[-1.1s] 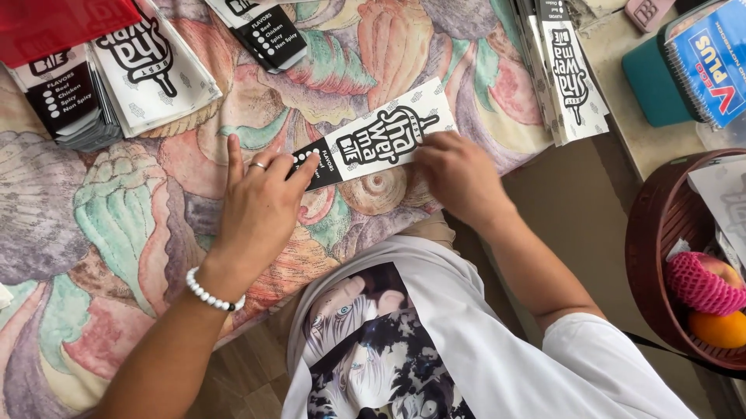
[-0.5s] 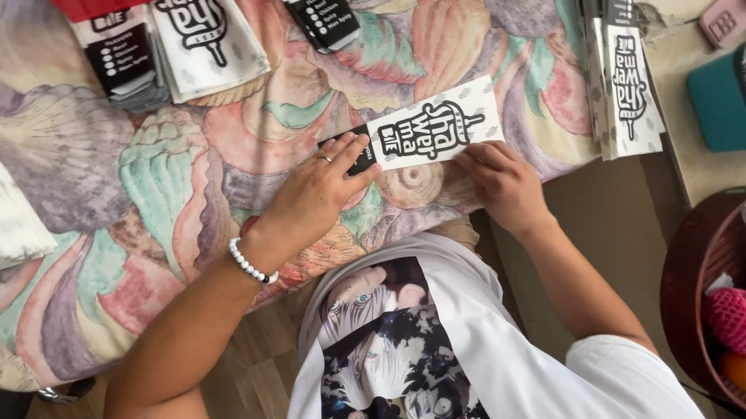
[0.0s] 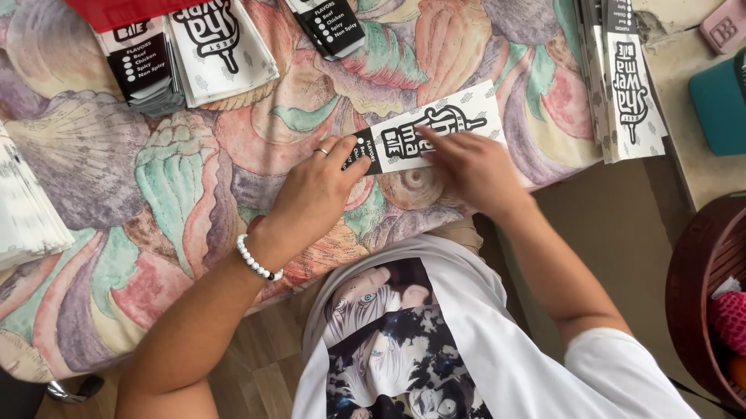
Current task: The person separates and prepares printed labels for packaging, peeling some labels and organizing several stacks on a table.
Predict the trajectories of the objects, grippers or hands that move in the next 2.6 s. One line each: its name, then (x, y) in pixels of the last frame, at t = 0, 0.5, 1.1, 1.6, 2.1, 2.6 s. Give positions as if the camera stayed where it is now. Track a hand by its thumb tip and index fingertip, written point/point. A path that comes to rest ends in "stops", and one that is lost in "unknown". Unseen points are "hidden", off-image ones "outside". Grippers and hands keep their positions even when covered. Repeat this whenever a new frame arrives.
black-and-white printed shawarma wrapper: (418, 135) (422, 134) (423, 137) (444, 142) (483, 120) (663, 59)
left hand: (348, 173)/(365, 162) (345, 177)/(363, 163) (371, 147)/(365, 132) (383, 121)/(388, 119) (435, 105)/(442, 95) outside
right hand: (425, 152)/(416, 133) (485, 87)/(491, 124) (489, 104)/(493, 83) (484, 126)/(493, 130) (483, 138)/(508, 95) (706, 22)/(697, 60)

